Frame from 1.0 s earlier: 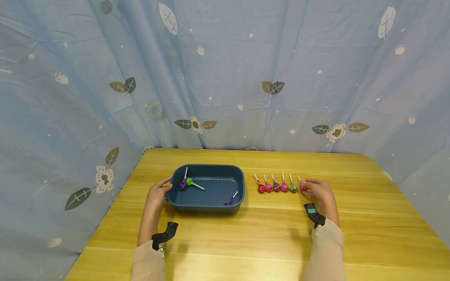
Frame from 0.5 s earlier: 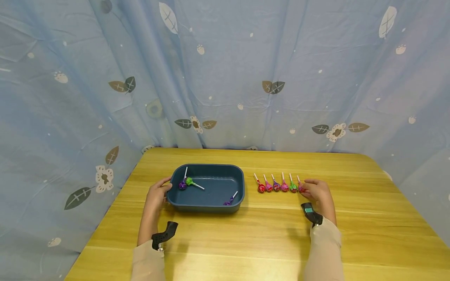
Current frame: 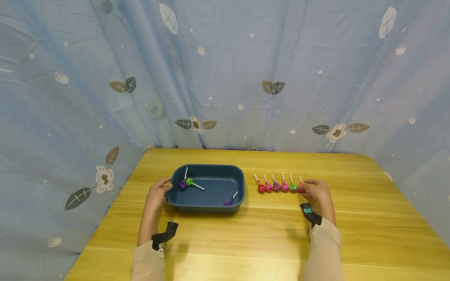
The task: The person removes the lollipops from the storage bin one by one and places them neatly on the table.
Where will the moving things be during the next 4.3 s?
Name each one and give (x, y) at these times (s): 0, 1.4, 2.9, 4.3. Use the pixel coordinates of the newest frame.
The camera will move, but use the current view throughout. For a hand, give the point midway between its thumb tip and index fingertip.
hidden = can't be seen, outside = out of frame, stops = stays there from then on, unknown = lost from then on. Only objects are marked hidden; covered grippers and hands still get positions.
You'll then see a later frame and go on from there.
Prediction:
right hand: (302, 185) (296, 170) (238, 171) (189, 177)

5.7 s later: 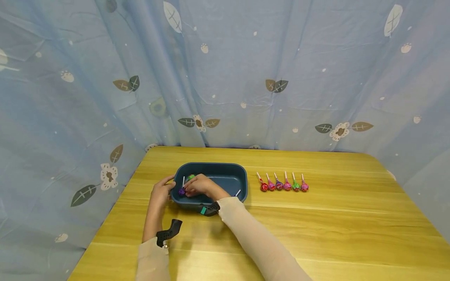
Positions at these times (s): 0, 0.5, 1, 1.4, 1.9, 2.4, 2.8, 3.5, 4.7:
purple lollipop: (182, 190) (181, 195) (185, 193) (193, 190) (197, 188) (200, 190) (208, 190) (220, 188) (250, 175)
right hand: (182, 190) (177, 193) (180, 190) (186, 187) (191, 184) (195, 185) (202, 185) (215, 184) (246, 169)

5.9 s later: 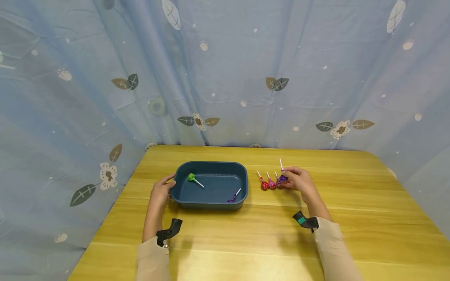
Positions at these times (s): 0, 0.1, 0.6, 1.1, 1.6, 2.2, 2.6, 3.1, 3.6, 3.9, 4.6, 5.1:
purple lollipop: (283, 176) (286, 177) (302, 177) (312, 181) (315, 183) stops
right hand: (281, 170) (284, 170) (301, 171) (311, 175) (314, 177) (314, 178) (313, 179) (312, 179) (313, 178) (315, 179) (316, 174) (306, 172)

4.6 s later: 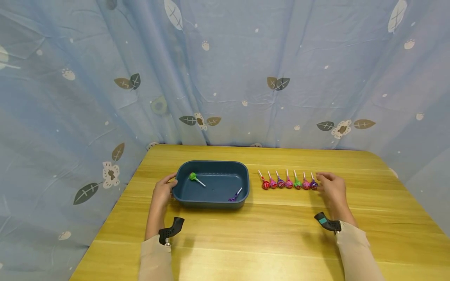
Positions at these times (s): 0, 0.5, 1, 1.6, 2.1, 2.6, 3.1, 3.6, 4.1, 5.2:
right hand: (317, 174) (307, 172) (289, 170) (260, 168) (240, 163) (231, 163) (217, 164) (206, 164) (197, 167) (188, 175)

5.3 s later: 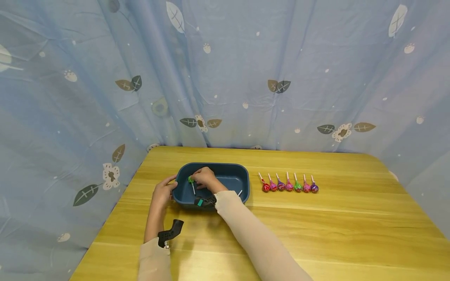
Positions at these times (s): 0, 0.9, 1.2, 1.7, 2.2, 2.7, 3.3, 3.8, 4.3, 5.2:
green lollipop: (191, 180) (188, 183) (190, 182) (194, 184) (200, 180) (206, 178) (219, 177) (227, 175) (236, 177) (253, 177)
right hand: (188, 177) (185, 183) (186, 182) (191, 182) (197, 177) (203, 175) (216, 174) (225, 174) (234, 174) (251, 174)

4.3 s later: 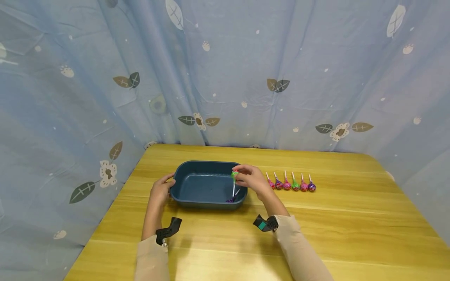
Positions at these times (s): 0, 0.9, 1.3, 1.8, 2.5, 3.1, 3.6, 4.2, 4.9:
green lollipop: (234, 176) (251, 176) (262, 176) (280, 179) (303, 178) (313, 177) (321, 177) (323, 182) (322, 186)
right hand: (232, 173) (249, 173) (261, 174) (280, 175) (304, 176) (316, 176) (323, 176) (324, 180) (325, 186)

